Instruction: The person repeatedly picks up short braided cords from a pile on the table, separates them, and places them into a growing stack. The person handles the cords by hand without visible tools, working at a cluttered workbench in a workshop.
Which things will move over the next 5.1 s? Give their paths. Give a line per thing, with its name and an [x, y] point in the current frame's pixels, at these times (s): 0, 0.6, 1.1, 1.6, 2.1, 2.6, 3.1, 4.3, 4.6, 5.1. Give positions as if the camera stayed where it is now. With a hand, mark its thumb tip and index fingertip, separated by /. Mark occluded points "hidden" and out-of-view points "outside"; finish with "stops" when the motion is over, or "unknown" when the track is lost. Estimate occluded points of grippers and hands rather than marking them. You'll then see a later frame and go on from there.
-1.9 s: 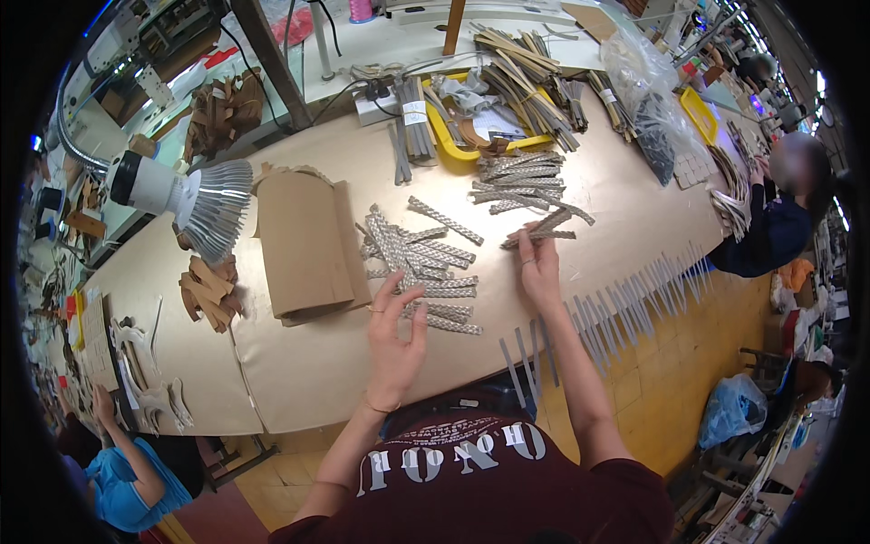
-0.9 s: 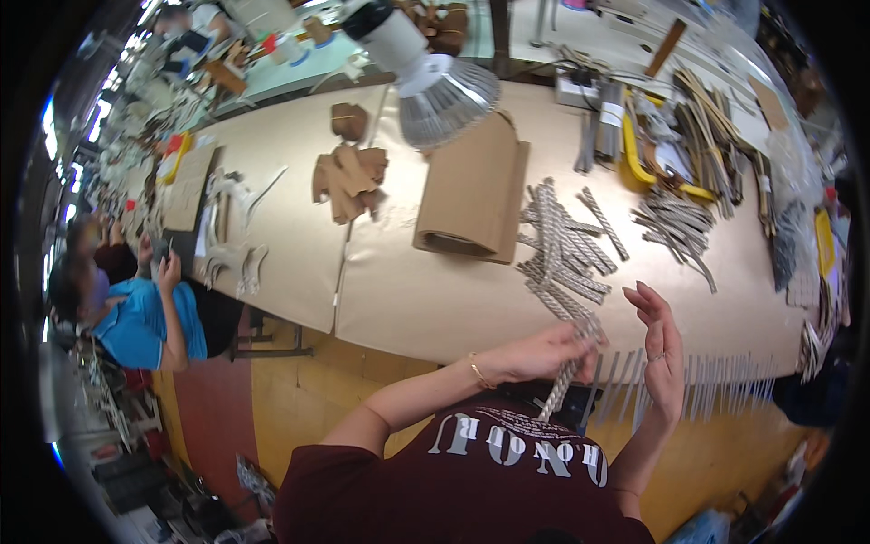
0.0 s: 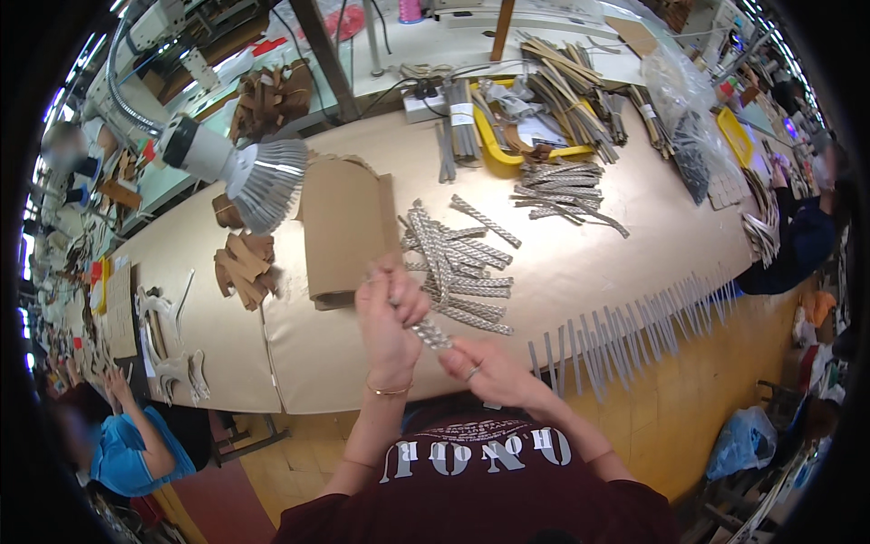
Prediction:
bunch of silver braided cords: [420, 326] [428, 331] [470, 250] [470, 250] [470, 250] [470, 250] [470, 250] hidden hidden hidden
bunch of silver braided cords: hidden hidden hidden hidden hidden [570, 192] [565, 195] [473, 333] [475, 377] [453, 357]
left hand: [373, 258]/[395, 260] [359, 262]/[379, 268] [403, 290]/[380, 263] [428, 302]/[426, 287] [435, 309]/[434, 295] [437, 312]/[441, 300] [442, 314]/[445, 302] [484, 324]/[501, 318] [479, 354]/[501, 366] [439, 316]/[458, 321]
right hand: [442, 354]/[450, 367] [441, 361]/[459, 364] [509, 259]/[524, 240] [564, 204]/[567, 192] [564, 207]/[567, 194] [579, 201]/[575, 190] [550, 203]/[554, 194] [490, 335]/[488, 329] [502, 362]/[505, 343] [474, 312]/[460, 304]

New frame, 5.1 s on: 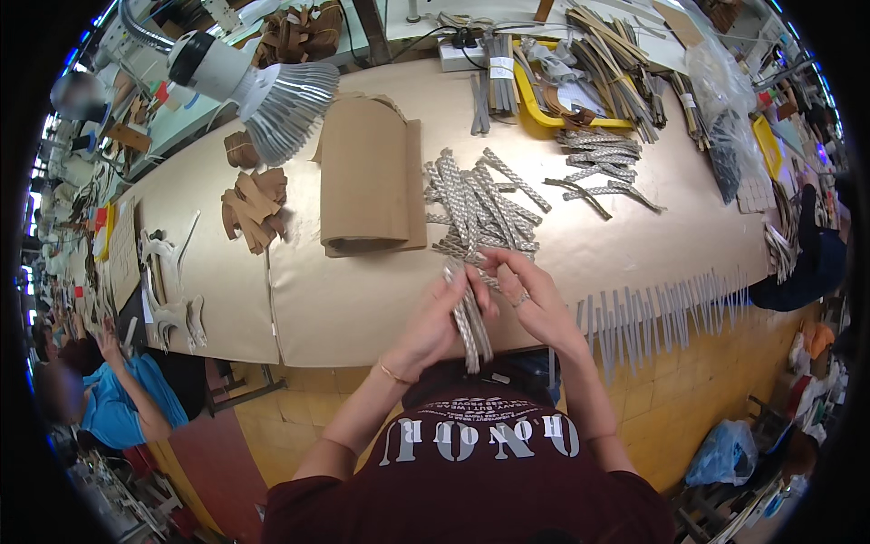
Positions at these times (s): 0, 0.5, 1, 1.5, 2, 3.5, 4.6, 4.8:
bunch of silver braided cords: [470, 320] [447, 271] [448, 268] [487, 204] [496, 212] [496, 212] hidden hidden
bunch of silver braided cords: hidden hidden hidden [609, 148] [593, 144] [574, 205] [474, 260] [439, 247]
silver braided cord: hidden hidden hidden hidden hidden hidden [514, 257] [558, 242]
left hand: [459, 274]/[479, 282] [424, 207]/[446, 217] [398, 201]/[417, 204] [424, 237]/[391, 205] [488, 290]/[483, 261] [488, 286]/[490, 270] [442, 209]/[458, 211] [417, 200]/[433, 204]
right hand: [499, 273]/[482, 264] [465, 309]/[469, 328] [459, 302]/[470, 308] [515, 204]/[531, 215] [607, 157]/[600, 138] [555, 193]/[560, 188] [538, 277]/[536, 272] [587, 252]/[577, 255]

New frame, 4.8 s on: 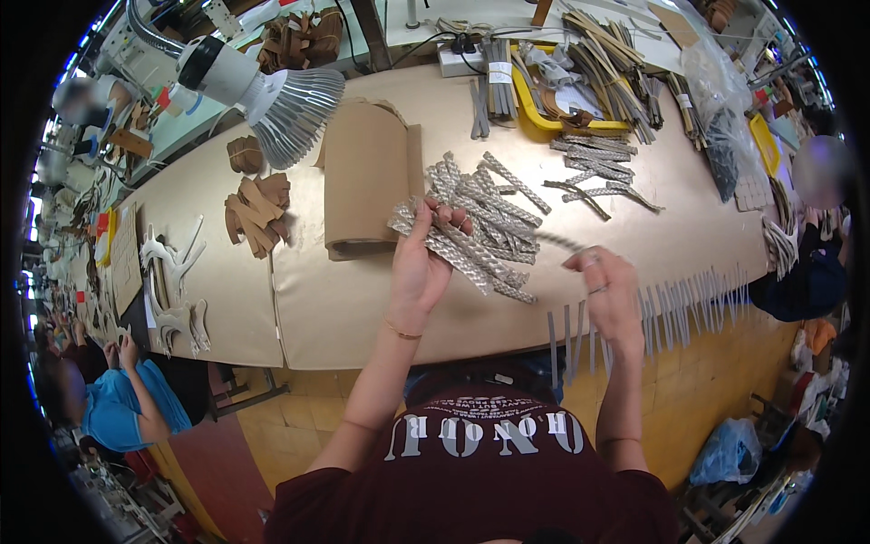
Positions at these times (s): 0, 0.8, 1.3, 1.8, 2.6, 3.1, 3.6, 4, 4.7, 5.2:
bunch of silver braided cords: [442, 249] [463, 263] [431, 292] [477, 206] [495, 214] [495, 214] [495, 214] [495, 214] hidden hidden
silver braided cord: [559, 242] [588, 176] [588, 176] [588, 176] hidden hidden hidden hidden hidden hidden
bunch of silver braided cords: hidden hidden [605, 159] [605, 159] [591, 155] [599, 161] [598, 162] [613, 160] [526, 235] [491, 250]
left hand: [419, 204]/[435, 206] [455, 231]/[478, 234] [391, 222]/[404, 243] [450, 230]/[423, 198] [477, 280]/[477, 262] [481, 284]/[480, 266] [486, 287]/[487, 271] [487, 288]/[487, 273] [516, 241]/[509, 204] [485, 221]/[503, 201]
right hand: [587, 252]/[577, 256] [499, 266]/[484, 290] [456, 308]/[473, 325] [491, 215]/[515, 226] [597, 180]/[603, 160] [628, 190]/[624, 158] [608, 186]/[615, 163] [617, 172]/[628, 174] [533, 262]/[524, 268] [536, 259]/[506, 249]

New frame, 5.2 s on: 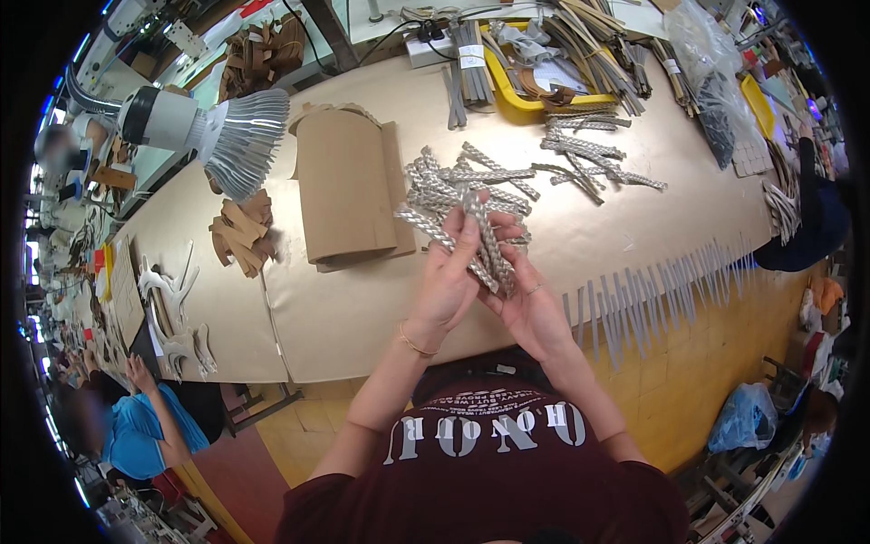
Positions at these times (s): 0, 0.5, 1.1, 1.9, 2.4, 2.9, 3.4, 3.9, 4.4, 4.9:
bunch of silver braided cords: [478, 248] [476, 257] [470, 274] [472, 248] [484, 216] hidden hidden hidden hidden hidden
silver braided cord: hidden hidden hidden hidden [417, 268] [426, 290] [406, 200] stops
silver braided cord: hidden hidden hidden [568, 175] [568, 175] [568, 175] [568, 175] [548, 217] [456, 248] [438, 249]
left hand: [467, 220]/[485, 195] [482, 237]/[494, 219] [443, 208]/[472, 224] [435, 192]/[469, 196] [356, 213]/[408, 172] [384, 217]/[409, 226] [416, 175]/[405, 155] [497, 236]/[482, 200] [421, 200]/[458, 197] [374, 195]/[414, 207]
right hand: [527, 251]/[496, 242] [496, 282]/[483, 299] [480, 316]/[496, 329] [488, 297]/[502, 307] [505, 219]/[531, 220] [451, 324]/[463, 334] [565, 200]/[580, 193] [548, 236]/[557, 229] [479, 289]/[486, 310] [463, 300]/[478, 318]

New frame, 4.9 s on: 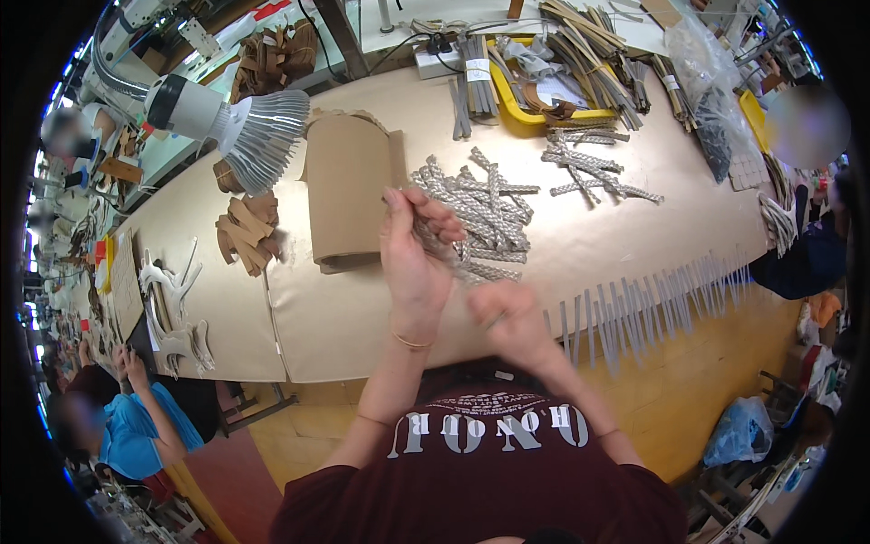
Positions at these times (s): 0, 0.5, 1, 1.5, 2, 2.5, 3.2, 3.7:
silver braided cord: [442, 250] [458, 261] [485, 235] [480, 244] hidden hidden hidden hidden
silver braided cord: [578, 181] [578, 181] [578, 181] [578, 181] [584, 186] [500, 232] [472, 237] [466, 250]
left hand: [382, 198]/[420, 211] [409, 191]/[431, 198] [440, 198]/[464, 178] [457, 205]/[463, 195] [425, 207]/[399, 184] [456, 221]/[478, 208] [433, 197]/[452, 201] [432, 191]/[445, 191]
right hand: [463, 303]/[478, 320] [474, 305]/[486, 326] [533, 245]/[504, 292] [492, 274]/[498, 304] [585, 198]/[600, 190] [523, 276]/[519, 284] [480, 268]/[498, 292] [502, 267]/[489, 307]

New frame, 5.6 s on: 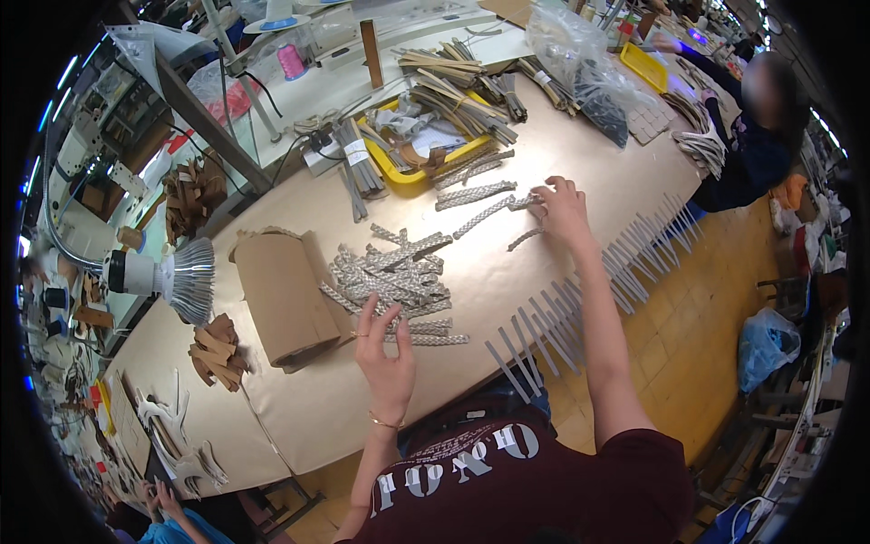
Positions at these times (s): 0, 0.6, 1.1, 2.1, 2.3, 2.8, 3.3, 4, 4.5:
silver braided cord: [530, 201] [393, 307] [357, 323] [357, 299] [356, 292] [356, 291] [364, 295] [362, 336] [383, 305]
left hand: [400, 321]/[395, 308] [365, 291]/[384, 275] [329, 285]/[354, 281] [332, 256]/[360, 242] [319, 261]/[351, 243] [328, 267]/[353, 252] [333, 279]/[348, 260] [335, 291]/[351, 284] [342, 280]/[340, 267]
right hand: [540, 203]/[542, 190] [410, 316]/[401, 291] [411, 347]/[425, 354] [422, 319]/[432, 347] [429, 307]/[432, 341] [422, 318]/[417, 327] [436, 312]/[427, 291] [417, 365]/[433, 371] [431, 309]/[446, 319]

